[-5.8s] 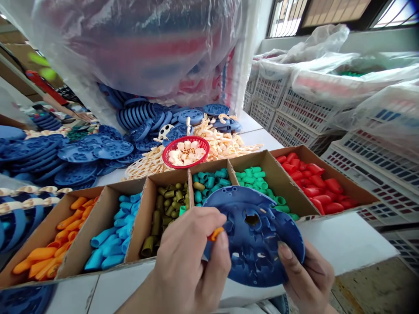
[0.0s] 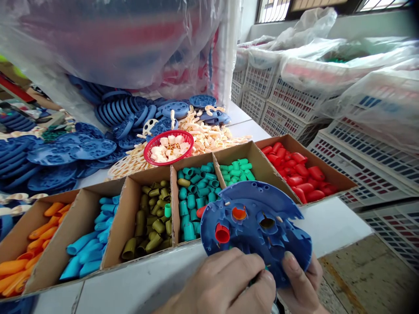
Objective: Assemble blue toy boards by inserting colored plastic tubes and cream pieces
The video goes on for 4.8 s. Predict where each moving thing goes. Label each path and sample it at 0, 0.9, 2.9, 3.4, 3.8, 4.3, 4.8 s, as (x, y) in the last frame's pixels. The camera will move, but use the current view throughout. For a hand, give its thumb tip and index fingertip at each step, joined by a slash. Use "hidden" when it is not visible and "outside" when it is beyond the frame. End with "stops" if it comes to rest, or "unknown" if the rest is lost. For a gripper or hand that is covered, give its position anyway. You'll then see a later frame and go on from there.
blue round toy board: (257, 233) (246, 265) hidden (231, 254) (208, 248) (234, 254) (237, 246)
olive plastic tube: (267, 224) hidden hidden hidden hidden hidden (244, 223)
orange plastic tube: (239, 213) hidden hidden hidden hidden hidden (217, 227)
red plastic tube: (223, 234) hidden hidden hidden hidden hidden (211, 260)
teal plastic tube: hidden hidden hidden (242, 299) (247, 294) (253, 286) (260, 278)
left hand: (265, 281)/(276, 284) (212, 227)/(222, 210) (119, 218)/(122, 218) (195, 281)/(206, 286) (253, 283)/(255, 290) (249, 280)/(248, 266) (211, 255)/(207, 266)

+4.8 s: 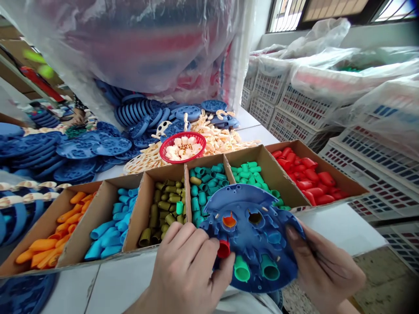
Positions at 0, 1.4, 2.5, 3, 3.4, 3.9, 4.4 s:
blue round toy board: (249, 237) (253, 226) (245, 249) (243, 255) (242, 260) (240, 267) (233, 272)
olive plastic tube: (255, 218) (259, 209) (249, 235) hidden hidden hidden hidden
orange plastic tube: (229, 221) (233, 210) (225, 241) hidden hidden hidden hidden
red plastic tube: (223, 249) (226, 231) (221, 265) (219, 268) (216, 270) (213, 274) (213, 284)
green plastic tube: (242, 269) (246, 253) (240, 278) hidden hidden hidden hidden
teal plastic tube: (270, 269) (269, 256) (264, 274) hidden hidden hidden (258, 285)
light blue plastic tube: (274, 237) (276, 230) (269, 250) (266, 251) (263, 252) (259, 253) (255, 261)
small cream plastic piece: hidden hidden hidden (194, 147) (190, 141) (272, 212) (259, 237)
left hand: (224, 243)/(221, 253) (248, 256)/(248, 249) (191, 150)/(187, 151) (204, 152)/(200, 153) (205, 145)/(201, 141) (277, 232)/(285, 235) (270, 245)/(278, 241)
right hand: (284, 230)/(296, 219) (287, 224)/(297, 215) (277, 243)/(273, 231) unknown

